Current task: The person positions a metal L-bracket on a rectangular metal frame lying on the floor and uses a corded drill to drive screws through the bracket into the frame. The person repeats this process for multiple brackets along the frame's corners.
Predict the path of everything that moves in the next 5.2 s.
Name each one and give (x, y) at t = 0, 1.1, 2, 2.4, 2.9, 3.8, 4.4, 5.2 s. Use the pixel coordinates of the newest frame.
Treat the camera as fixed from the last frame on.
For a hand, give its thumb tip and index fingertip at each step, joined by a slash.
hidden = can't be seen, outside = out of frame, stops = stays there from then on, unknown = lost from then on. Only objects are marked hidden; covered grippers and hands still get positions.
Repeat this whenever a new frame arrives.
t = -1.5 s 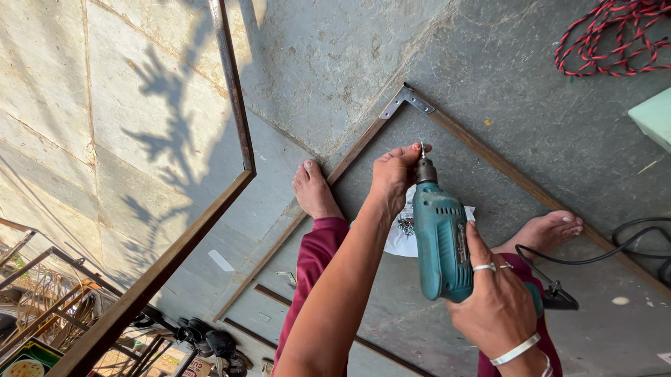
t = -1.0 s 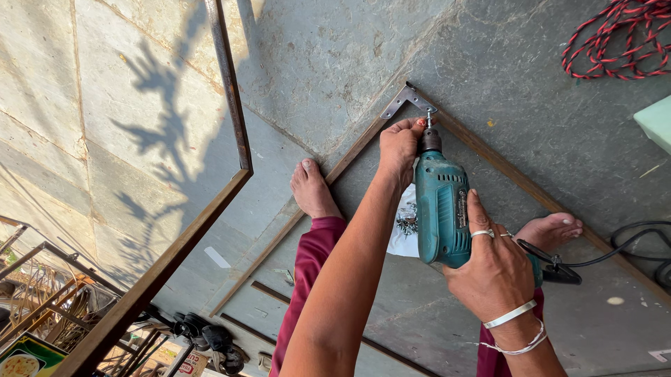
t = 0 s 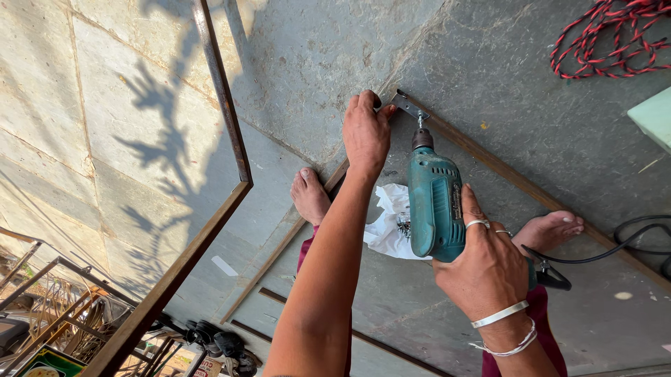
teal corded drill: (436, 204) (398, 213) (383, 220) (385, 225) (378, 222) (389, 225) stops
small silver screw: (420, 117) (400, 129) (391, 140) (394, 146) (384, 141) (391, 148) stops
left hand: (391, 106)/(375, 105) (375, 121)/(368, 120) (361, 127)/(353, 128) (364, 131)/(352, 130) (362, 128)/(353, 127) (367, 131)/(365, 127) (371, 137)/(365, 124) (361, 129)/(362, 123)
right hand: (437, 254)/(471, 184) (400, 265)/(430, 202) (385, 270)/(418, 208) (388, 274)/(420, 212) (383, 269)/(405, 206) (389, 276)/(419, 214) stops

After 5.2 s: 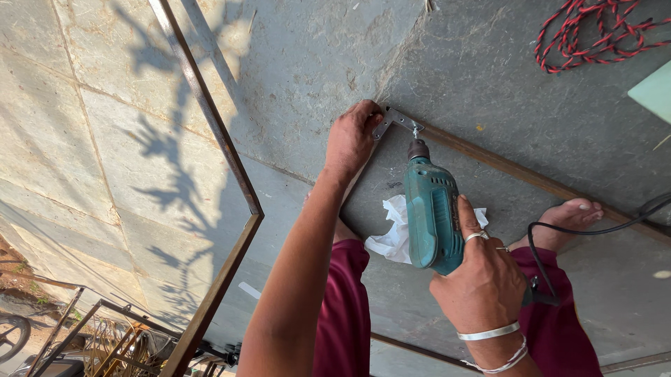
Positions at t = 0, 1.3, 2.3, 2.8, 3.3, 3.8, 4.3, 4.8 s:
teal corded drill: (434, 215) (450, 213) stops
small silver screw: (415, 131) (419, 130) (425, 132) stops
left hand: (377, 117)/(376, 111) (352, 132)/(349, 121) (409, 131)/(421, 111) (409, 130)/(423, 112) (412, 132)/(427, 112) (407, 131)/(411, 97) (400, 138)/(392, 114) (398, 134)/(394, 113)
right hand: (443, 271)/(467, 194) (460, 263)/(482, 189) (463, 268)/(482, 193) (462, 268)/(482, 199) (464, 268)/(486, 199) (460, 272)/(482, 201) (459, 271)/(482, 200) (452, 263)/(480, 199)

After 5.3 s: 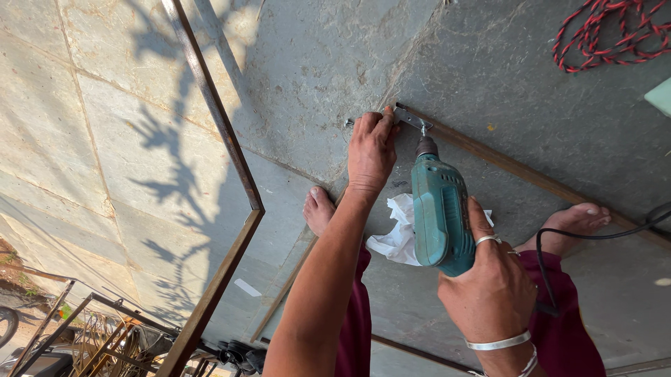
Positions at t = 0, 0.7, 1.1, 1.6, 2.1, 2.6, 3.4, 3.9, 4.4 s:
left hand: (395, 127)/(392, 105) (381, 139)/(405, 101) (398, 129)/(404, 105) (394, 128)/(408, 111) (393, 122)/(405, 118) (397, 121)/(407, 116) stops
right hand: (445, 266)/(476, 198) (449, 267)/(477, 199) (447, 266)/(475, 199) (443, 267)/(472, 199) (439, 269)/(466, 196) (445, 275)/(467, 198) (453, 272)/(469, 196) (455, 269)/(469, 192) (453, 271)/(465, 191)

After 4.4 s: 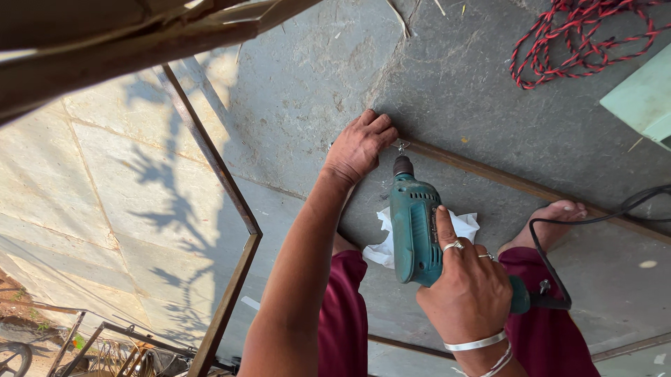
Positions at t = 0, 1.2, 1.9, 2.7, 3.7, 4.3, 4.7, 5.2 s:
teal corded drill: (416, 229) (417, 231) (423, 221) (445, 287) (451, 291) (445, 288) (455, 281) (457, 282)
left hand: (379, 143)/(393, 136) (378, 145)/(393, 137) (382, 143)/(394, 137) (390, 149)/(393, 134) (386, 154)/(376, 157) (339, 158)/(338, 153) (343, 168)/(337, 158) (335, 161)/(328, 156)
right hand: (442, 280)/(445, 207) (443, 282)/(445, 208) (451, 269)/(451, 197) (469, 339)/(469, 260) (473, 332)/(470, 269) (466, 331)/(464, 264) (469, 325)/(476, 263) (476, 327)/(476, 262)

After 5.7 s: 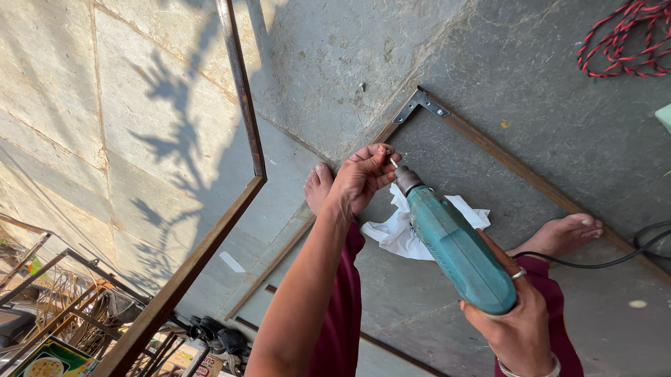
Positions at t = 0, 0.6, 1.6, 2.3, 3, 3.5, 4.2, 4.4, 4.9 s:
teal corded drill: (458, 246) (440, 248) (415, 204) (412, 200) (403, 187) (402, 184) (411, 191) (437, 241) (485, 320)
small silver screw: (391, 159) (397, 157) (401, 124) (399, 125) (402, 116) stops
left hand: (381, 150)/(388, 152) (387, 147)/(397, 150) (394, 123)/(398, 124) (392, 120)/(396, 125) (418, 150)/(417, 174) (419, 145)/(418, 172) (408, 150)/(413, 176) (382, 166)/(387, 186) (455, 233)/(447, 231)
right hand: (468, 302)/(486, 238) (446, 293)/(468, 229) (426, 243)/(439, 186) (424, 246)/(440, 180) (424, 231)/(433, 164) (425, 221)/(434, 159) (437, 233)/(438, 161) (476, 294)/(463, 215) (511, 361)/(500, 299)

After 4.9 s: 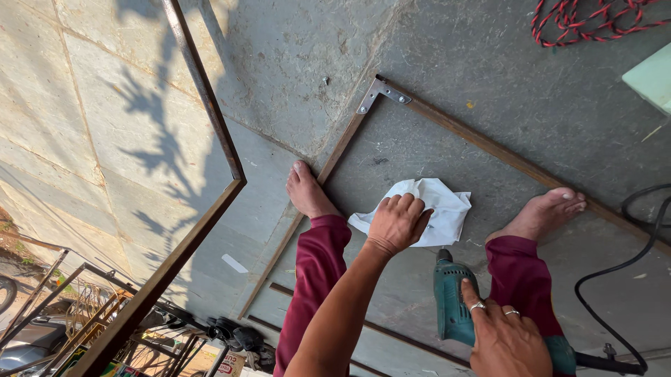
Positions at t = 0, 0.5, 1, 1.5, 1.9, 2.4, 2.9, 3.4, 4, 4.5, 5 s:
teal corded drill: (457, 302) (475, 286) (477, 278) (465, 274) (458, 271) (471, 273) (476, 271) (473, 269) (469, 275) (453, 265) (464, 260)
small silver screw: hidden hidden hidden hidden hidden hidden hidden hidden (409, 201) (399, 185) (410, 191)
left hand: (426, 218)/(419, 216) (420, 223)/(424, 215) (410, 224)/(415, 216) (404, 215)/(403, 215) (395, 206)/(396, 206) (399, 217)/(399, 214) (412, 212)/(403, 212) (420, 207)/(410, 210) (405, 199)/(409, 203) (387, 177)/(394, 181) (396, 196)/(400, 202)
right hand: (483, 339)/(471, 279) (504, 330)/(494, 263) (505, 329)/(500, 261) (494, 327)/(490, 253) (478, 318)/(481, 250) (494, 316)/(491, 249) (501, 314)/(498, 249) (493, 312)/(493, 248) (495, 322)/(490, 256) (467, 314)/(476, 248) (476, 305)/(484, 241)

